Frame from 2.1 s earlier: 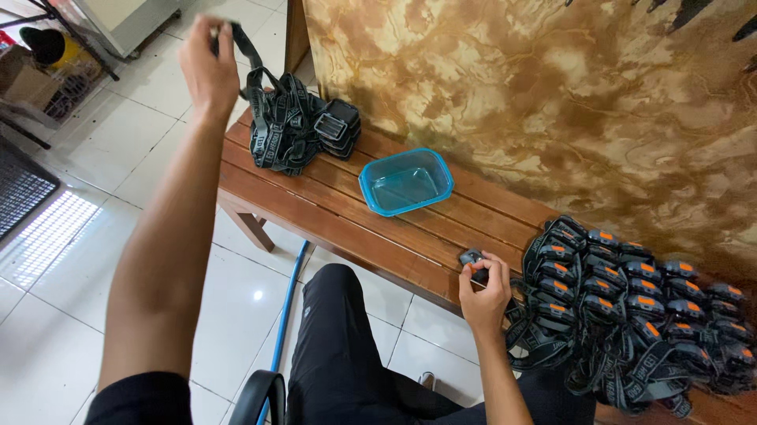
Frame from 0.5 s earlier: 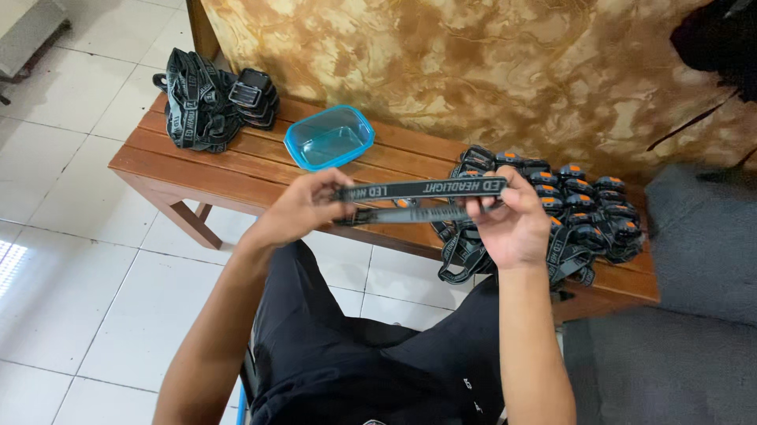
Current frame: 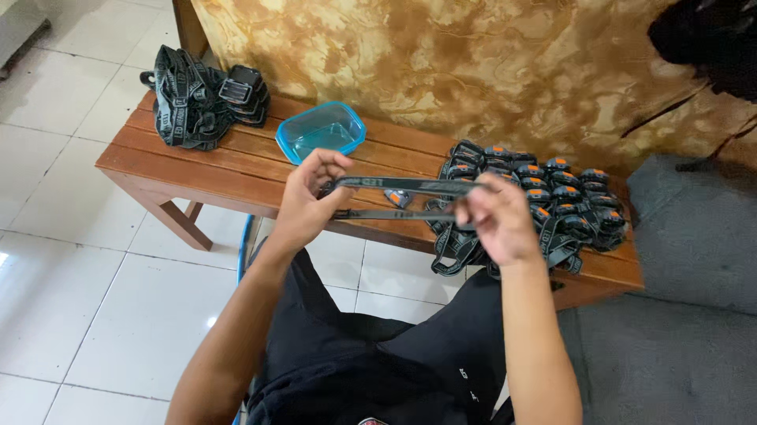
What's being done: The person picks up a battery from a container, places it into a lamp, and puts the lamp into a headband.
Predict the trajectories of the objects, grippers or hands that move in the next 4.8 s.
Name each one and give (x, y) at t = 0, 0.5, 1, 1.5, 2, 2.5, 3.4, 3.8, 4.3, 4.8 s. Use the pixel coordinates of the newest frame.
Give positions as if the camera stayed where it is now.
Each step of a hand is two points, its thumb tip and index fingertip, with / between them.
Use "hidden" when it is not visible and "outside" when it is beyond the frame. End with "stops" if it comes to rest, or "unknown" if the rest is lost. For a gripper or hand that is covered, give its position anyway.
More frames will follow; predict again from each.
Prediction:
black LED headlight strap: (402, 195) (378, 215) (391, 213) (375, 231) (388, 210) (393, 211) (392, 214) (375, 239) (401, 236) (438, 229)
left hand: (354, 191)/(351, 167) (388, 227)/(400, 200) (358, 224)/(365, 201) (376, 206)/(382, 202) (355, 213)/(348, 204) (346, 210)/(348, 188) (339, 201)/(346, 194) (352, 219)/(350, 220) (359, 225)/(362, 227) (393, 223)/(395, 214)
right hand: (469, 201)/(465, 205) (404, 247)/(408, 183) (463, 202)/(454, 201) (414, 247)/(405, 215) (448, 223)/(443, 230) (454, 215)/(454, 218) (433, 239)/(430, 239) (400, 272)/(407, 273) (440, 243)/(439, 235) (472, 238)/(472, 229)

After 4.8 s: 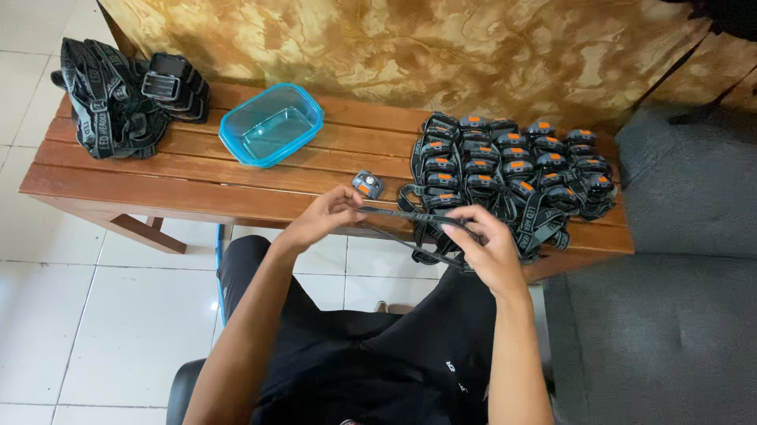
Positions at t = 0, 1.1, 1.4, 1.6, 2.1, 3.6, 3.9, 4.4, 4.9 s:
black LED headlight strap: (408, 224) (437, 245) (406, 254) (434, 239) (385, 222) (380, 247) (386, 250) (381, 243) (374, 254)
grey headlamp with orange button: (368, 184) (361, 215) (382, 220) (365, 225) (321, 178) stops
left hand: (359, 221)/(361, 209) (345, 195)/(374, 211) (398, 250)/(392, 206) (390, 258)/(378, 209) (334, 192)/(324, 168) (377, 241)/(384, 240) (373, 240)/(381, 234) (386, 262)/(394, 224) (385, 274)/(394, 236)
right hand: (444, 235)/(444, 223) (433, 233)/(427, 229) (432, 223)/(413, 219) (458, 219)/(447, 205) (433, 232)/(436, 211) (409, 258)/(403, 227) (422, 242)/(414, 225) (431, 233)/(412, 223) (400, 256)/(399, 253)

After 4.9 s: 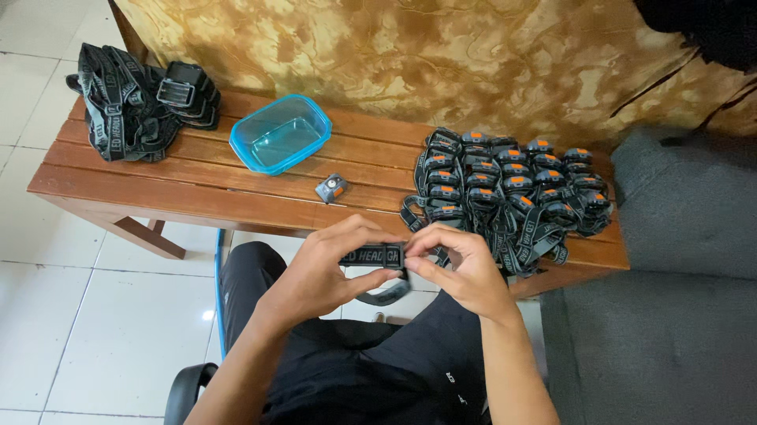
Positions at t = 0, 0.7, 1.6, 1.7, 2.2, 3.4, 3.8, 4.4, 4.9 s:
black LED headlight strap: (383, 262) (378, 248) (379, 249) (391, 245) (376, 242) (382, 260) (370, 265) (379, 271) (439, 264)
left hand: (395, 282)/(405, 245) (379, 265)/(384, 231) (368, 266)/(375, 233) (365, 261)/(372, 228) (324, 237)/(334, 206) (363, 280)/(368, 249) (346, 254)/(351, 233) (352, 261)/(362, 239) (343, 207)/(332, 178)
right hand: (408, 265)/(407, 262) (408, 251)/(407, 256) (427, 256)/(420, 252) (436, 250)/(432, 248) (418, 279)/(419, 268) (396, 273)/(392, 254) (398, 277)/(394, 283) (404, 288)/(403, 302) (467, 256)/(447, 261)

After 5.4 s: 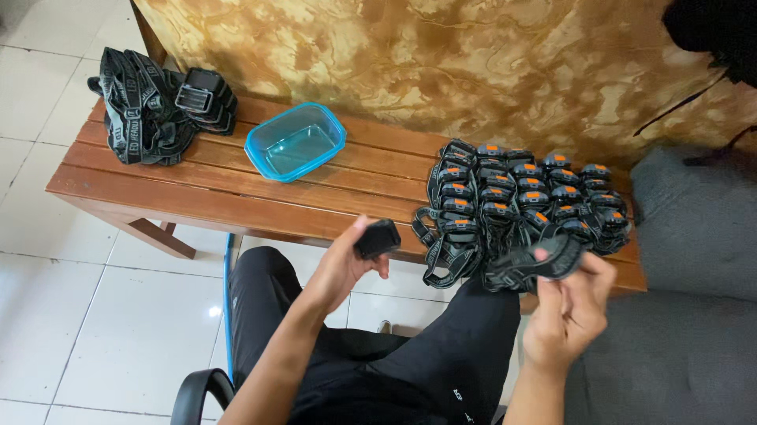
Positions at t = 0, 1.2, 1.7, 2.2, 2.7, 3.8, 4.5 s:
black LED headlight strap: (535, 262) (422, 307) (417, 286) (421, 286) (420, 303) (428, 306) (415, 314)
grey headlamp with orange button: (377, 240) (390, 280) (387, 267) (385, 260) (393, 267) (384, 268) (396, 283)
left hand: (361, 227)/(389, 235) (422, 310)/(415, 285) (402, 271)/(409, 270) (407, 279)/(399, 249) (412, 283)/(411, 259) (402, 286)/(405, 258) (403, 266)/(407, 296)
right hand: (544, 276)/(545, 264) (432, 280)/(426, 275) (440, 273)/(426, 277) (453, 280)/(433, 258) (431, 275)/(425, 279) (444, 285)/(429, 289) (428, 262)/(422, 266)

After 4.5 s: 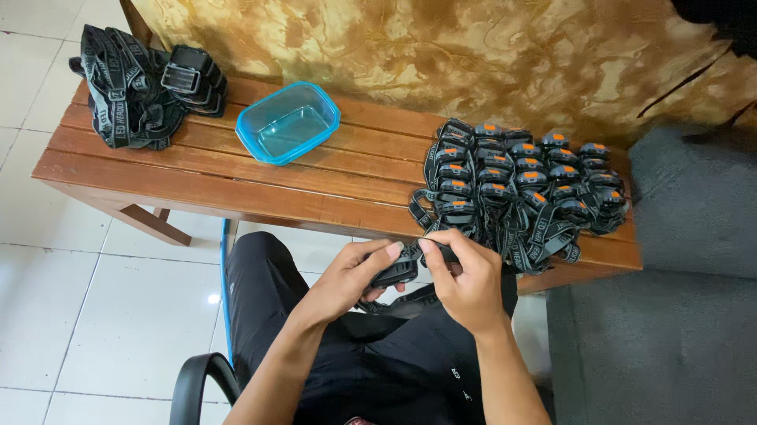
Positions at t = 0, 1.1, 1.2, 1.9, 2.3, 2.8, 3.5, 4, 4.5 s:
black LED headlight strap: (414, 297) (392, 285) (396, 285) (387, 292) (386, 269) (399, 264) (398, 270) (402, 304) (394, 272)
grey headlamp with orange button: (395, 267) (425, 260) (429, 259) (426, 265) (421, 275) (462, 239) (455, 228) (407, 245) (398, 240)
left hand: (402, 250)/(406, 280) (391, 264)/(399, 255) (392, 271)/(397, 267) (395, 267)/(401, 272) (384, 244)/(386, 246) (371, 288)/(375, 281) (386, 279)/(381, 276) (399, 253)/(397, 240) (390, 238)/(381, 243)
right hand: (427, 245)/(421, 250) (423, 277)/(425, 246) (425, 276)/(422, 239) (404, 283)/(408, 250) (406, 265)/(398, 260) (444, 239)/(455, 220) (428, 240)/(451, 213) (391, 265)/(398, 230) (396, 254)/(397, 225)

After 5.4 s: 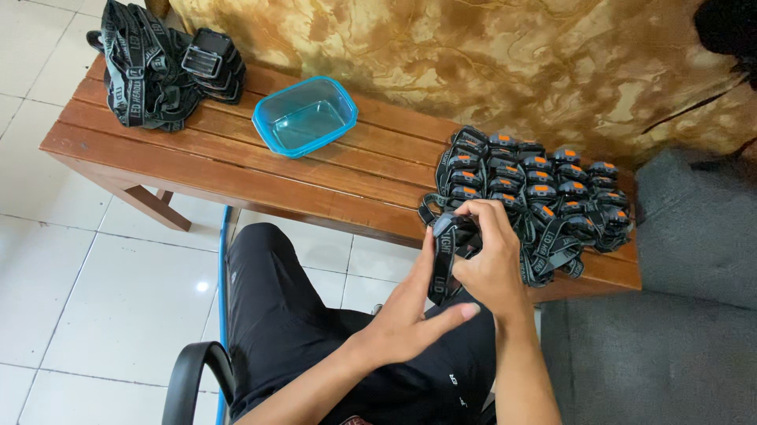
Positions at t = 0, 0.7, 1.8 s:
black LED headlight strap: (442, 269) (412, 280) (411, 280)
grey headlamp with orange button: (455, 229) (427, 233) (422, 237)
left hand: (468, 313)/(429, 233) (420, 260)/(410, 227) (401, 239)/(410, 216)
right hand: (458, 252)/(459, 220) (430, 252)/(436, 218) (418, 242)/(414, 213)

